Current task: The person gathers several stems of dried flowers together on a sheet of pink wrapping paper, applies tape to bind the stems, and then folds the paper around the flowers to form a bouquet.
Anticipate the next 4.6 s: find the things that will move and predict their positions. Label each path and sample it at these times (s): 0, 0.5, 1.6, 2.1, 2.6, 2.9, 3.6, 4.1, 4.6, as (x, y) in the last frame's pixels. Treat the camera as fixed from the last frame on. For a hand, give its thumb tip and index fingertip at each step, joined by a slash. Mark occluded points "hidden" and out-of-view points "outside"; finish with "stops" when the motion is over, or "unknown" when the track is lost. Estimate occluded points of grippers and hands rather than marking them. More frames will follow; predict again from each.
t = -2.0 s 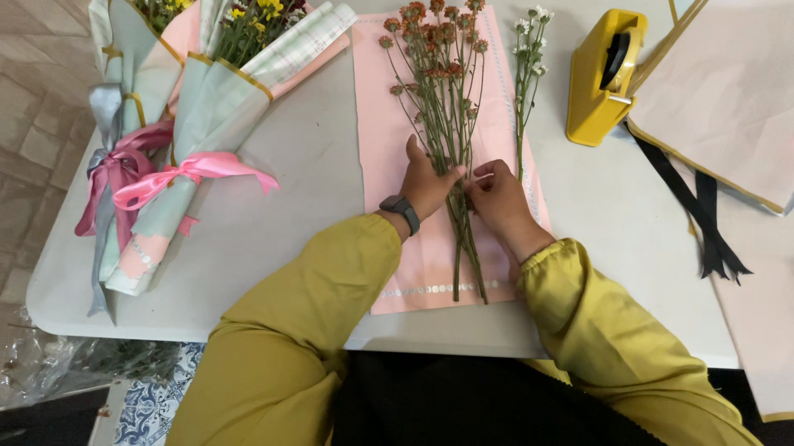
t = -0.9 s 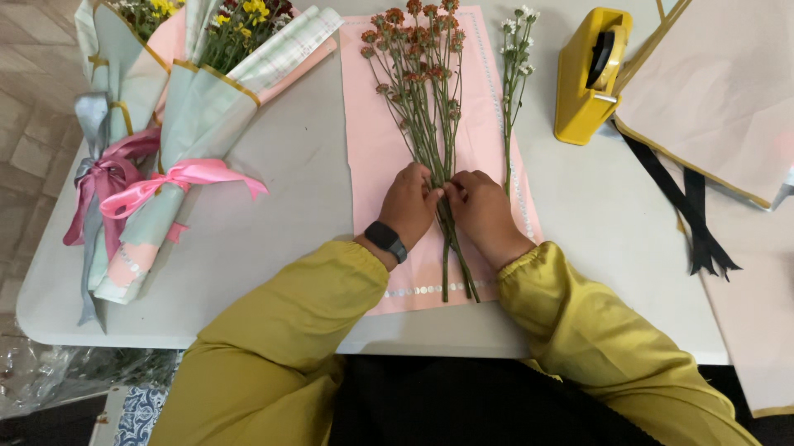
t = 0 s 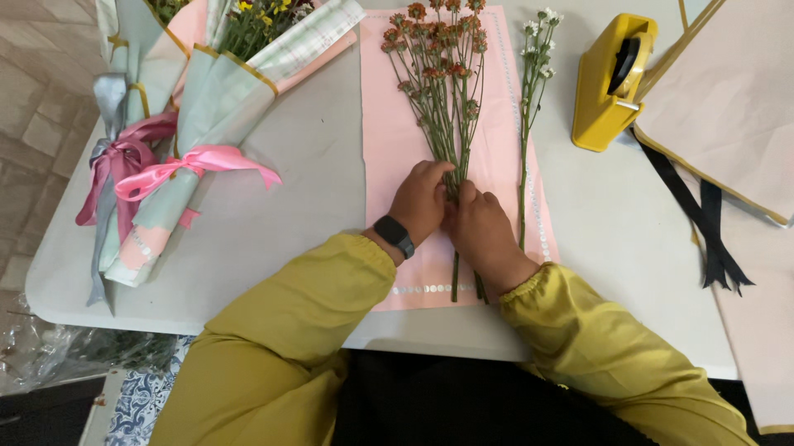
white flower stem: (525, 123) (525, 123) (453, 117) (448, 121) (450, 122) (450, 123) (457, 117) (452, 133) (454, 136)
left hand: (439, 188)/(451, 165) (462, 193)/(446, 170) (459, 192)/(454, 161) (459, 187)/(447, 164) (452, 183)/(457, 158) (456, 187)/(458, 160) (458, 179)/(444, 144) stops
right hand: (450, 209)/(465, 197) (478, 182)/(482, 176) (467, 215)/(472, 201) (460, 209)/(460, 194) (456, 204)/(456, 195) (462, 216)/(468, 207) (460, 216)/(468, 208) (456, 233)/(464, 222) (457, 235)/(459, 215)

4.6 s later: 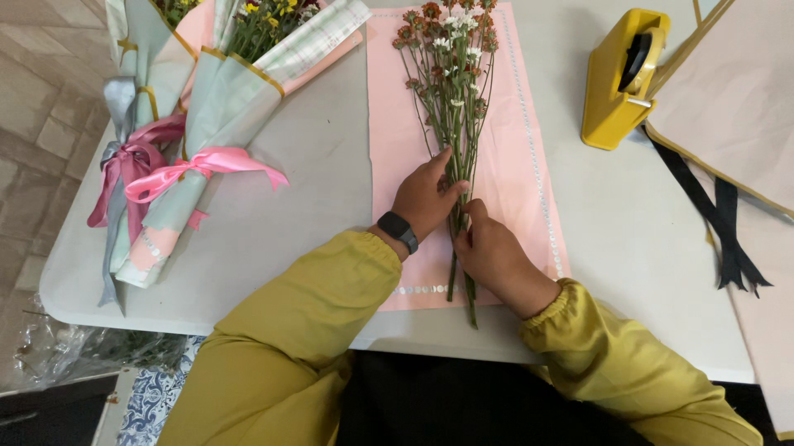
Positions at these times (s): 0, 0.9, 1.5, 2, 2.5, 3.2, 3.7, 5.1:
left hand: (466, 184)/(448, 148) (466, 185)/(453, 153) (466, 184)/(453, 153) (468, 186)/(453, 151) (465, 195)/(457, 161) stops
right hand: (464, 235)/(466, 215) (457, 229)/(463, 212) (459, 228)/(469, 208) (456, 227)/(465, 215) (462, 218)/(466, 212) (624, 82)/(632, 95) (662, 67)/(658, 62) (628, 126)/(611, 133)

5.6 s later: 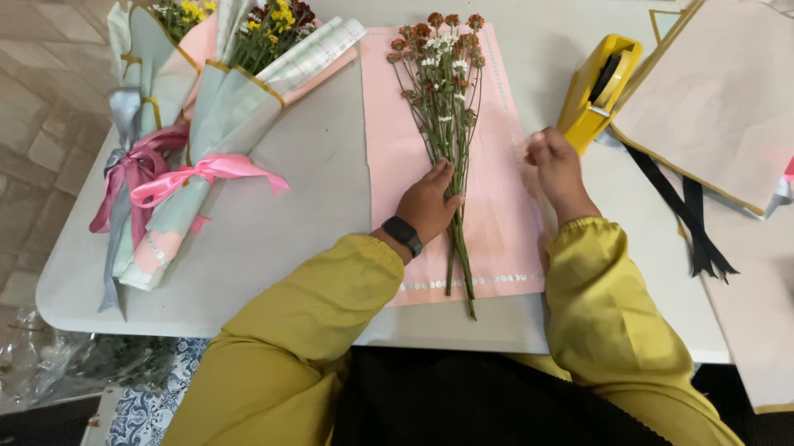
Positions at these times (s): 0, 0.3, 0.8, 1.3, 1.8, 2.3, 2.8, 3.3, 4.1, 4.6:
strip of clear tape: (531, 154) (464, 190) (454, 189) stops
left hand: (461, 197)/(450, 164) (463, 199)/(450, 165) (459, 204)/(449, 164) (460, 203)/(450, 164) (463, 203)/(450, 165) (457, 203)/(452, 163) (443, 186)/(451, 167) (440, 188)/(452, 166) (452, 188)/(452, 163) (451, 186)/(453, 163)
right hand: (538, 138)/(532, 149) (463, 184)/(463, 188) (448, 191)/(463, 196) (455, 178)/(465, 194) (459, 189)/(462, 193) (447, 191)/(462, 196) (448, 191)/(463, 199) (461, 184)/(457, 182) (470, 191)/(463, 196) (467, 189)/(465, 189)

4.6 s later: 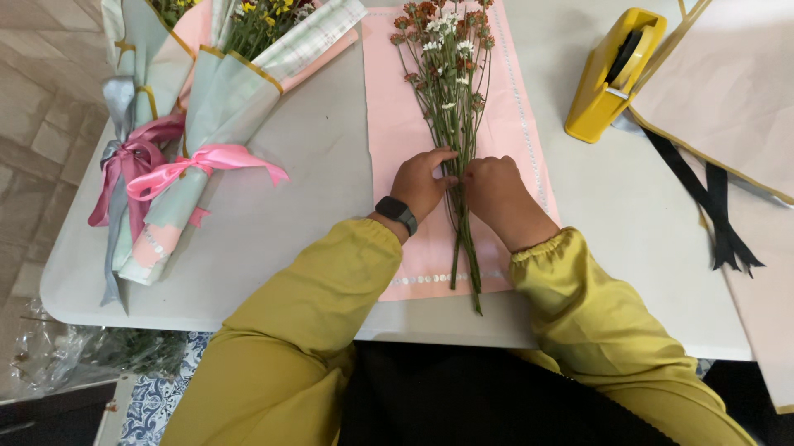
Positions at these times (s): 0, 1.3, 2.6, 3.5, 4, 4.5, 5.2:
white flower stem: (455, 134) (456, 132) (462, 131) (453, 143) (453, 141) (454, 138) (461, 118)
left hand: (455, 175)/(457, 151) (455, 173)/(457, 153) (441, 215)/(429, 164) (445, 207)/(430, 157) (435, 202)/(415, 152) (441, 208)/(419, 153) (464, 235)/(441, 176)
right hand: (471, 179)/(469, 178) (473, 182)/(474, 172) (456, 209)/(475, 187) (452, 234)/(468, 199) (452, 227)/(470, 190) (456, 221)/(469, 186) (470, 190)/(481, 153)

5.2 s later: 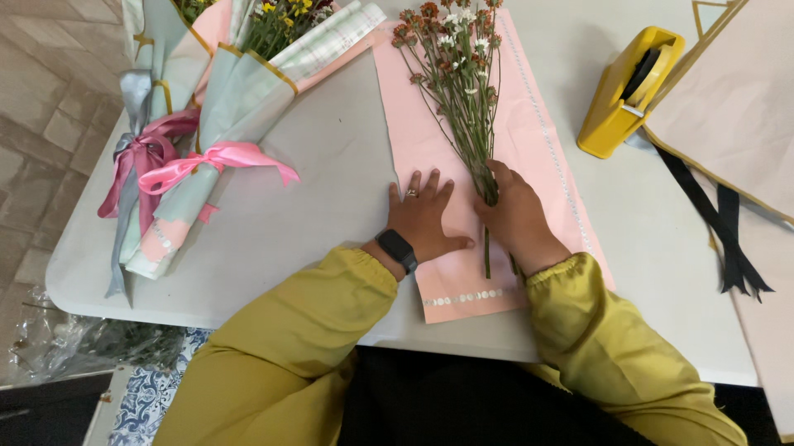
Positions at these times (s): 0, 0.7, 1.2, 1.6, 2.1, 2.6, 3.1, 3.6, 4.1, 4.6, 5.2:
bunch of red dried flowers: (469, 121) (489, 119) (483, 128) (477, 142) (477, 157) (504, 143) (499, 156) (490, 135) (488, 147) stops
white flower stem: (474, 126) (495, 124) (491, 133) (484, 146) (482, 161) (515, 146) (507, 158) (497, 139) (495, 151) stops
pink wrapping paper sheet: (476, 159) (484, 166) (488, 170) (495, 179) (493, 181) (485, 188) (471, 177) (476, 170) stops
left hand: (471, 245)/(451, 184) (446, 215)/(442, 168) (466, 220)/(451, 174) (461, 225)/(458, 176) (465, 229)/(459, 178) (435, 223)/(454, 187) (432, 199)/(441, 172) (441, 206)/(447, 174) (442, 205)/(446, 174) (448, 210)/(453, 180) (496, 212)/(468, 183)
right hand: (479, 199)/(492, 163) (500, 203)/(509, 190) (494, 214)/(511, 195) (497, 232)/(512, 211) (495, 250)/(514, 216) (519, 242)/(541, 207) (521, 253)/(541, 218) (499, 228)/(521, 195) (489, 232)/(513, 194) (499, 203)/(512, 205) (506, 201)/(501, 210)

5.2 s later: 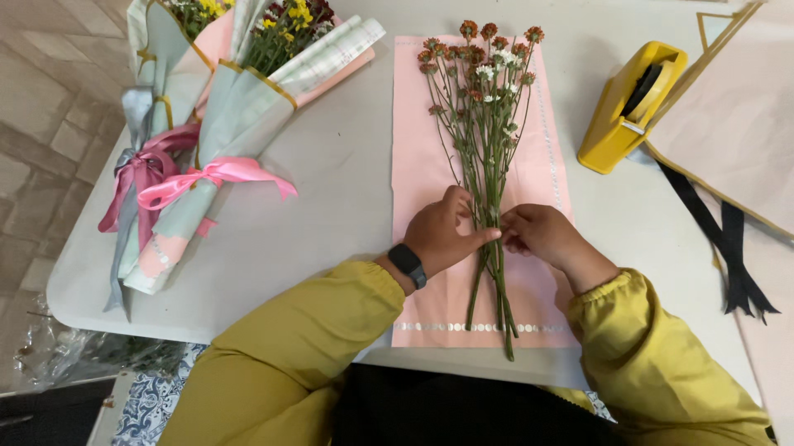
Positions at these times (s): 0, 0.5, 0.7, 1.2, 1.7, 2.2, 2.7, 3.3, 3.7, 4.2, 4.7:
left hand: (496, 233)/(467, 201) (485, 219)/(475, 207) (484, 218)/(471, 198) (481, 215)/(463, 194) (480, 213)/(473, 198) (480, 210)/(464, 186) (476, 203)/(464, 199) (391, 231)/(418, 219) (417, 222)/(421, 221) (413, 182)/(377, 166) (420, 219)/(423, 204)
right hand: (507, 218)/(502, 226) (500, 225)/(501, 215) (503, 220)/(502, 219) (478, 239)/(502, 221) (476, 237)/(496, 222) (477, 227)/(501, 218) (478, 234)/(484, 209) (492, 231)/(477, 221) (490, 232)/(476, 223) (488, 230)/(473, 222) (485, 229)/(504, 199)

